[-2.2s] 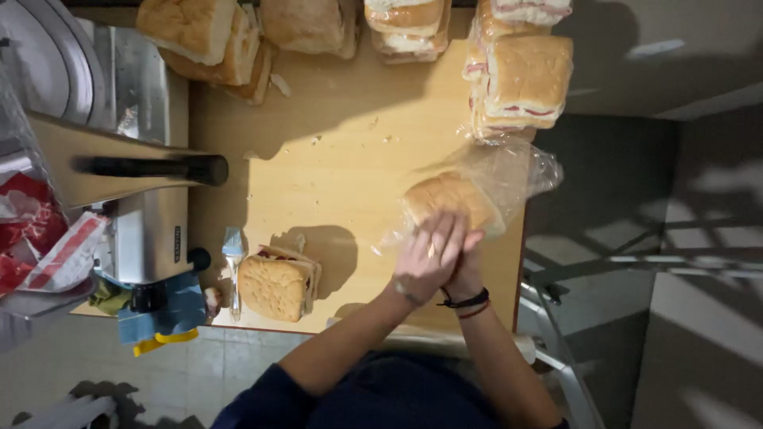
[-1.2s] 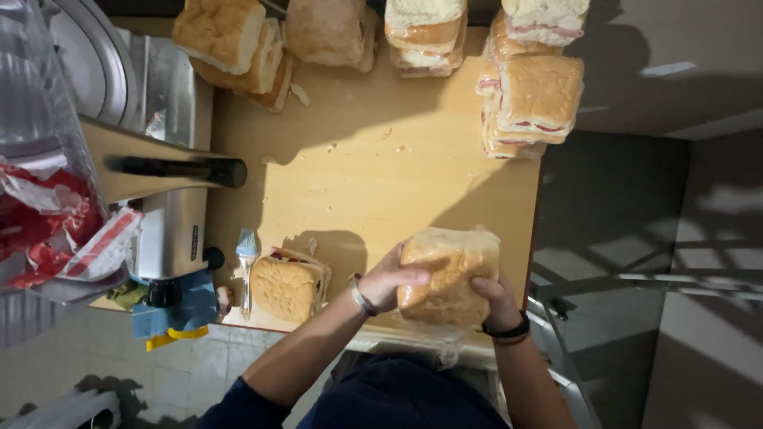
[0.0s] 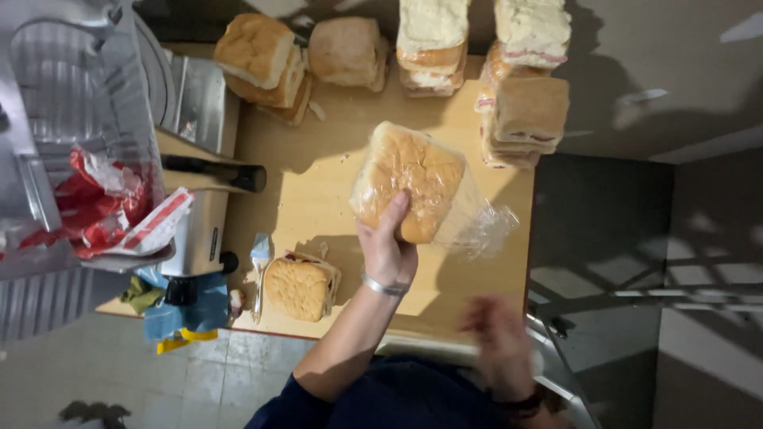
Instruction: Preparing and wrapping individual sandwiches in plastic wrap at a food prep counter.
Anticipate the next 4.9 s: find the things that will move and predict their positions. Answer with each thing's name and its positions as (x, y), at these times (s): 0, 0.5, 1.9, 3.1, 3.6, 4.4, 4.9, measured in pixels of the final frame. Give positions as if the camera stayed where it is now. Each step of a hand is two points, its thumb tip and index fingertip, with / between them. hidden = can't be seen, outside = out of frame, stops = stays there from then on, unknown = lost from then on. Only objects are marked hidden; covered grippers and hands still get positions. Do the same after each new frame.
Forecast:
plastic-wrapped sandwich: (408, 182) (455, 245) (447, 295) (350, 0) (355, 5) hidden hidden
left hand: (403, 200)/(386, 176) (450, 278)/(421, 232) (430, 325)/(419, 268) outside/(320, 3) outside/(314, 20) (345, 328)/(338, 312) (363, 321)/(346, 311)
right hand: (506, 301)/(485, 291) (518, 243)/(471, 225) (457, 327)/(466, 274) (456, 272)/(432, 263) (472, 271)/(450, 273) (494, 336)/(497, 316) (534, 321)/(533, 325)

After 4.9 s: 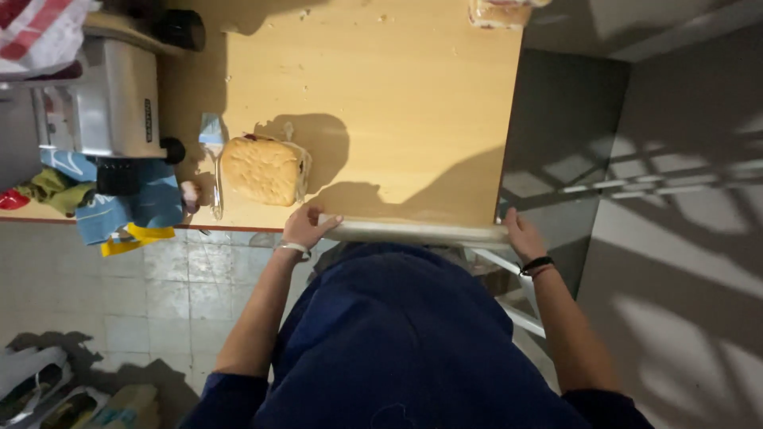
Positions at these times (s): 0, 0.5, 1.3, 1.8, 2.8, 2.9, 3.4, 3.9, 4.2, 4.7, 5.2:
sandwich with dark red filling: (263, 169) (263, 169) (263, 169) (263, 169) (263, 169) (263, 169) (263, 169) (263, 169) (263, 169) (251, 180) (351, 184)
left hand: (339, 221)/(319, 215) (338, 230)/(328, 222) (326, 154)/(318, 157) (322, 125)/(325, 123) (331, 43)/(327, 43) (331, 44)/(323, 43) (330, 38)/(304, 32) (308, 15)/(288, 8) (236, 160)/(195, 145) (236, 198)/(227, 187) (325, 177)/(319, 154)
right hand: (510, 212)/(506, 218) (498, 227)/(498, 225) (534, 175)/(533, 175) (557, 148)/(554, 150) (514, 74)/(519, 77) (513, 71)/(524, 71) (535, 71)/(542, 66) (469, 117)/(480, 102) (332, 170)/(334, 154) (254, 195)/(276, 162) (377, 190)/(370, 157)

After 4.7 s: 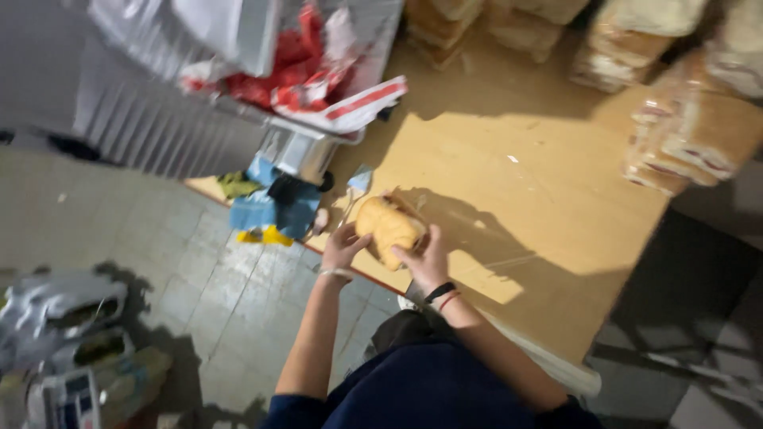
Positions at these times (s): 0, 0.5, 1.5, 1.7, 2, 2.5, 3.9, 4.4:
sandwich with dark red filling: (390, 230) (476, 272) (520, 288) stops
left hand: (369, 237)/(363, 224) (462, 260)/(460, 236) (500, 154)/(496, 139) (501, 153)/(501, 149) (491, 208)/(495, 206) (451, 286)/(448, 284) (427, 280)/(425, 277) (486, 300)/(505, 296)
right hand: (393, 247)/(418, 225) (500, 289)/(502, 255) (674, 224)/(688, 228) (676, 226)/(684, 230) (687, 303)/(684, 303) (596, 372)/(589, 359) (571, 340)/(578, 330) (584, 361)/(583, 354)

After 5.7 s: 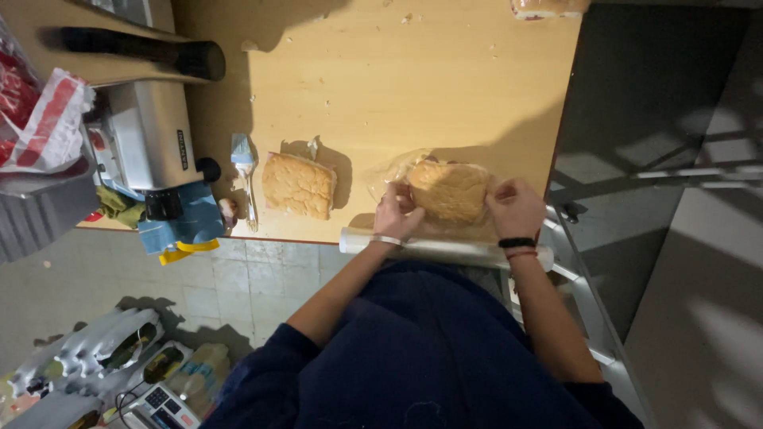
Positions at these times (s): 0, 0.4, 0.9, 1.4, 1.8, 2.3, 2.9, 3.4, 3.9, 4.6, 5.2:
sandwich with dark red filling: (448, 192) (449, 195) (452, 191) (453, 184) (458, 174) (456, 153) (462, 163) (454, 156) (458, 172) (459, 163) (457, 140)
roll of plastic wrap: (446, 250) (446, 250) (446, 250) (446, 250) (445, 233) (454, 234) (455, 227) (451, 215) (451, 215) (451, 215) (454, 209)
left hand: (421, 208)/(407, 190) (423, 197)/(411, 184) (418, 194)/(409, 175) (413, 182)/(401, 160) (440, 249)/(448, 218) (439, 254)/(462, 244) (424, 236)/(427, 212) (402, 167)/(390, 154) (375, 145)/(365, 127) (463, 196)/(483, 134) (463, 172)/(484, 110)
right hand: (488, 195)/(500, 195) (476, 189)/(488, 186) (458, 205)/(475, 182) (457, 201)/(472, 168) (465, 186)/(479, 153) (479, 154)/(484, 142) (483, 179)/(475, 178) (479, 166)/(478, 163) (495, 177)/(479, 177) (527, 194)/(531, 177) (457, 223)/(446, 200)

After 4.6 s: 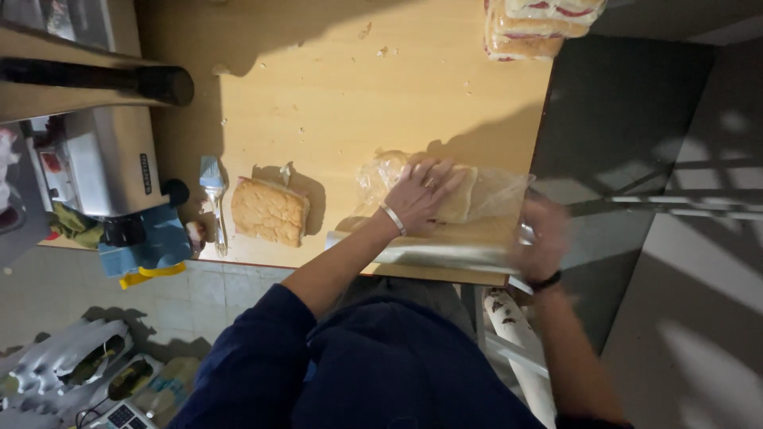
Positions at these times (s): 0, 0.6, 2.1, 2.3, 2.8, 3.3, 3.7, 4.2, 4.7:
sandwich with dark red filling: (439, 192) (437, 168) (456, 141) stops
roll of plastic wrap: (429, 254) (433, 243) (429, 272) (431, 276) (440, 262) stops
pastry brush with blue head: (216, 199) (216, 199) (216, 199) (224, 207) (361, 262) (433, 200) (427, 198) (615, 220) (476, 239)
left hand: (443, 227)/(463, 169) (443, 202)/(464, 144) (233, 244)/(228, 239) (226, 245)/(214, 242) (315, 297)/(308, 280) (352, 190)/(361, 159) (364, 192)/(364, 152) (354, 185)/(366, 151) (405, 265)/(392, 228)
right hand: (505, 229)/(509, 213) (436, 254)/(425, 232) (407, 294)/(404, 262) (402, 295)/(398, 267) (326, 292)/(302, 274) (397, 203)/(387, 192) (393, 202)/(389, 194) (588, 225)/(595, 221) (439, 260)/(430, 245)

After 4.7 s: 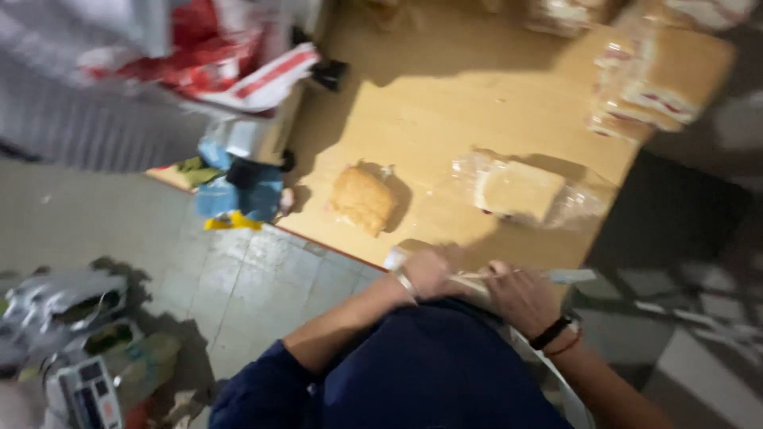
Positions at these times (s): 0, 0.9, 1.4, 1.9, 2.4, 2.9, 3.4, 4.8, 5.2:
sandwich with dark red filling: (519, 193) (519, 193) (528, 199) (518, 206) (534, 135) (586, 66) (563, 165) (496, 241) (494, 215)
roll of plastic wrap: (479, 292) (479, 292) (479, 292) (489, 289) (494, 285) (497, 292) (603, 311) stops
pastry brush with blue head: (536, 276) (318, 171) stops
left hand: (461, 282)/(459, 246) (317, 210)/(303, 190) (515, 197)/(534, 167) (518, 220)/(537, 184) (533, 146)/(549, 106) (574, 100)/(588, 21) (582, 213)/(610, 179) (514, 209)/(530, 200) (507, 180)/(516, 163)
right hand: (494, 287)/(489, 271) (496, 281)/(497, 265) (534, 214)/(558, 172) (477, 292)/(475, 253) (474, 297)/(472, 254) (466, 301)/(472, 252) (602, 229)/(587, 182) (595, 182)/(600, 155) (522, 226)/(508, 202)

